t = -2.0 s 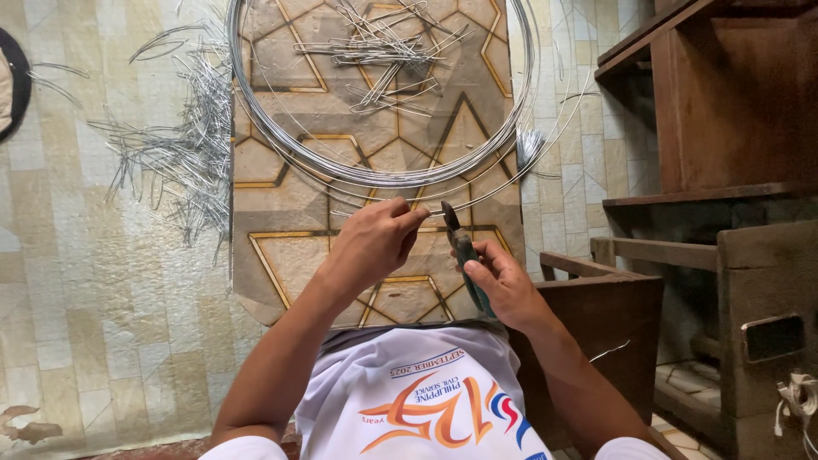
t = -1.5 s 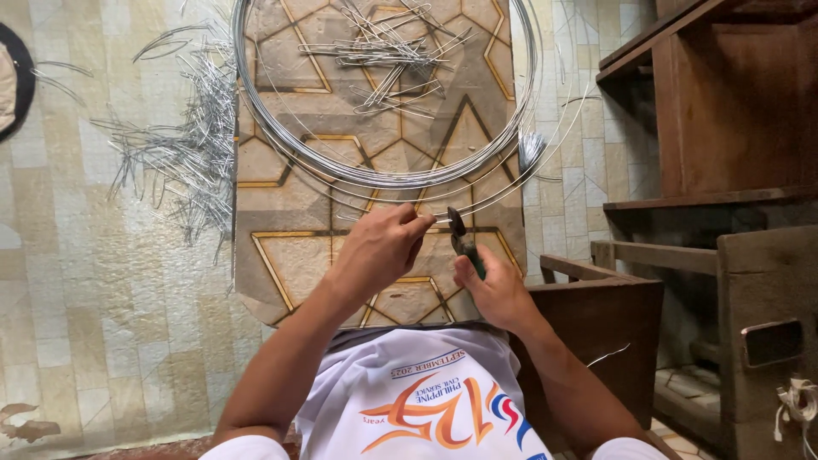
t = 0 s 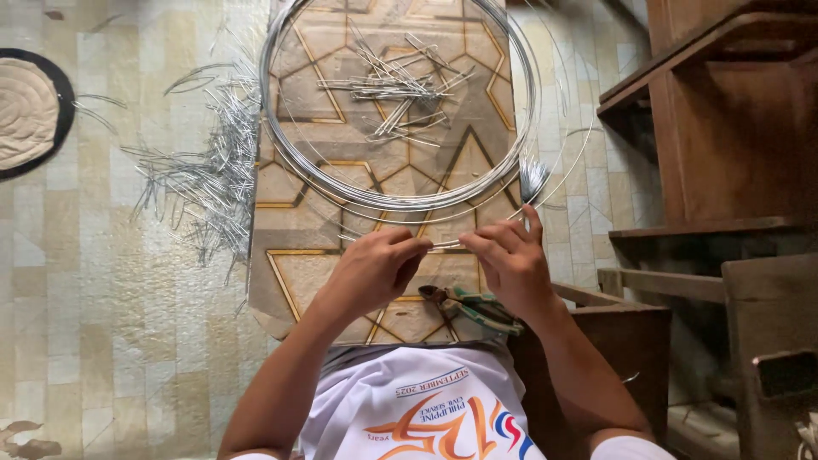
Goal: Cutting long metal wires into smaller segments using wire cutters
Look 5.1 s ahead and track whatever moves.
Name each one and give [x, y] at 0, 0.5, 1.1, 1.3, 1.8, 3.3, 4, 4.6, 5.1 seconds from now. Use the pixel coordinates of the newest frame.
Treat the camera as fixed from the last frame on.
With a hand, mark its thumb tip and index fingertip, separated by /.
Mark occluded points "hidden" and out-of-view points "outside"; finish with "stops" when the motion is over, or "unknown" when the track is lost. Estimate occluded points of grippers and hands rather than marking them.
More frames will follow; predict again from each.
large coil of silver wire: [397, 92] [399, 93] [401, 90] [402, 89] [413, 81] [405, 70] [391, 75] [381, 82] [380, 82]
short straight wire segments: [394, 244] [398, 254] [380, 272] [380, 272] [380, 272] [380, 272] [380, 272] [380, 272] [378, 290]
left hand: [420, 259]/[425, 258] [426, 255]/[437, 253] [406, 251]/[403, 256] [420, 192]/[424, 195] [483, 243]/[504, 214] [360, 227]/[379, 215] [352, 218]/[373, 208] [362, 199]/[380, 196] [412, 266]/[418, 245]
right hand: [471, 247]/[460, 239] [473, 243]/[465, 241] [473, 246]/[463, 246] [460, 250]/[449, 247] [450, 243]/[431, 227] [546, 60]/[538, 70] [440, 239]/[435, 242] [438, 290]/[437, 248] [432, 242]/[424, 231]

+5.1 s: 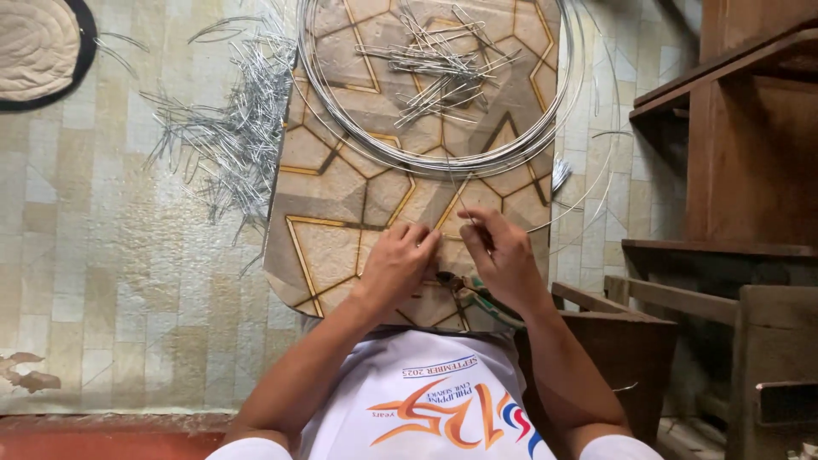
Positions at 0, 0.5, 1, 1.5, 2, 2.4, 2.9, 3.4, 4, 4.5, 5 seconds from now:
short straight wire segments: [399, 271] [382, 236] [361, 194] [371, 199] [362, 206] [374, 202] [364, 196] [370, 193] [382, 193] [376, 200] [383, 207]
left hand: [434, 251]/[443, 230] [403, 229]/[409, 225] [348, 167]/[356, 161] [358, 169]/[362, 158] [324, 161]/[327, 160] [314, 167]/[327, 165] [307, 163]/[320, 163] [319, 152]/[332, 147] [351, 148]/[374, 134] [341, 144]/[359, 153] [326, 150]/[342, 159]
right hand: [464, 228]/[457, 216] [457, 211]/[448, 186] [421, 232]/[414, 214] [419, 238]/[414, 230] [415, 234]/[414, 227] [423, 223]/[419, 220] [427, 225]/[417, 219] [428, 232]/[419, 225] [433, 233]/[424, 229] [416, 241]/[414, 222] [407, 233]/[405, 224]

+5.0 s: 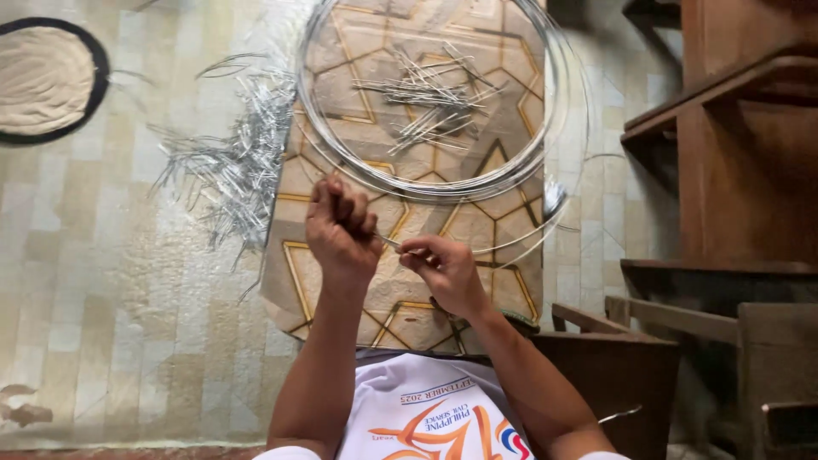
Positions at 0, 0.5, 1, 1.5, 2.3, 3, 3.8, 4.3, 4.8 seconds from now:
short straight wire segments: [373, 233] [366, 227] [376, 233] [378, 232] [372, 246] [368, 253] stops
left hand: [319, 179]/[334, 187] [317, 183]/[332, 193] [407, 245]/[404, 236] [409, 238]/[409, 234] [410, 247]/[414, 247] [363, 260]/[347, 229] [430, 247]/[431, 235] [426, 242]/[427, 236] [420, 234]/[423, 228]
right hand: [398, 257]/[395, 248] [398, 249]/[396, 248] [408, 247]/[409, 244] [425, 242]/[418, 237] [422, 249]/[414, 248] [430, 240]/[423, 241] [436, 246]/[436, 239] [566, 364]/[559, 348] unknown

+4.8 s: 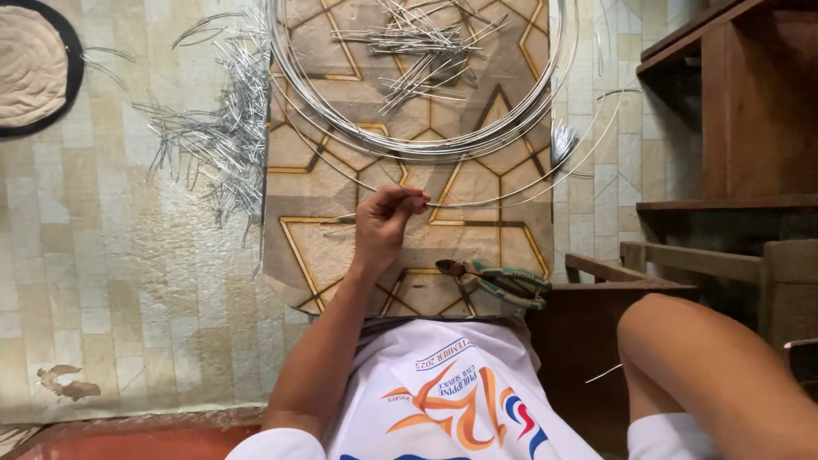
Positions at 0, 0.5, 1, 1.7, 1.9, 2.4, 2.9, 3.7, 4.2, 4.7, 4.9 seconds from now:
left hand: [417, 197]/[420, 191] [417, 198]/[419, 192] [447, 207]/[446, 200] [446, 209]/[462, 213] [465, 219]/[469, 211] [459, 214]/[464, 215] [461, 217]/[466, 213] [421, 203]/[421, 200] [367, 164]/[373, 160] [323, 130]/[338, 123] [310, 138]/[325, 132]

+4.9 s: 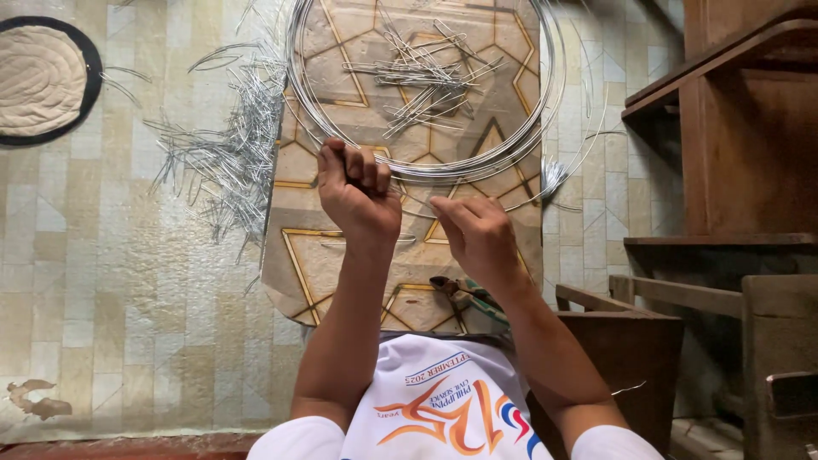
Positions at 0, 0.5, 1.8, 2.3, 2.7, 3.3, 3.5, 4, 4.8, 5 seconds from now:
left hand: [321, 149]/[336, 144] [324, 153]/[337, 150] [335, 162]/[349, 161] [340, 171]/[354, 169] [333, 168]/[346, 167] [324, 162]/[331, 171] [325, 164]/[328, 173] [316, 173]/[324, 183] [346, 179]/[342, 153] [397, 208]/[396, 201]
right hand: [437, 211]/[428, 204] [436, 212]/[427, 190] [417, 200]/[419, 197] [426, 198]/[428, 196] [428, 202]/[420, 197] [404, 207]/[396, 207] [400, 209]/[395, 209] [402, 213]/[393, 213] [418, 199]/[409, 198] [427, 204]/[421, 208]

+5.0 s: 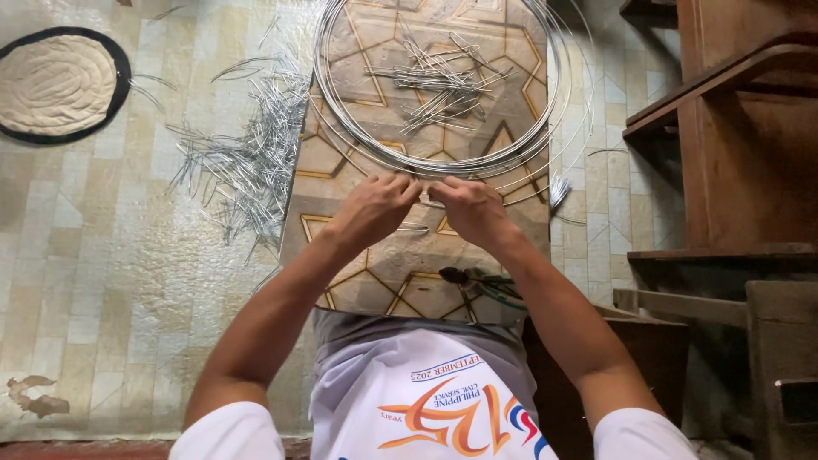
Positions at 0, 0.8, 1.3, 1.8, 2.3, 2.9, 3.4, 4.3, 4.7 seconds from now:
green-handled wire cutters: [484, 284] [484, 284] [481, 277] [488, 271] [485, 255] [483, 263] [481, 258] [464, 285] [474, 275]
short straight wire segments: [390, 230] [390, 230] [390, 230] [391, 218] [398, 218] stops
left hand: [412, 201]/[412, 194] [400, 218]/[405, 219] [423, 216]/[427, 217] [433, 220]/[437, 219] [437, 229]/[445, 225] [435, 231]/[441, 229] [434, 233]/[440, 233] [426, 221]/[428, 224] [438, 232]/[436, 235]
right hand: [441, 197]/[435, 200] [447, 215]/[440, 217] [474, 303]/[487, 273] [489, 277]/[482, 283] [485, 258]/[476, 264] [486, 266]/[477, 260] [475, 262]/[471, 282] [471, 308]/[469, 267] [475, 231]/[477, 217]

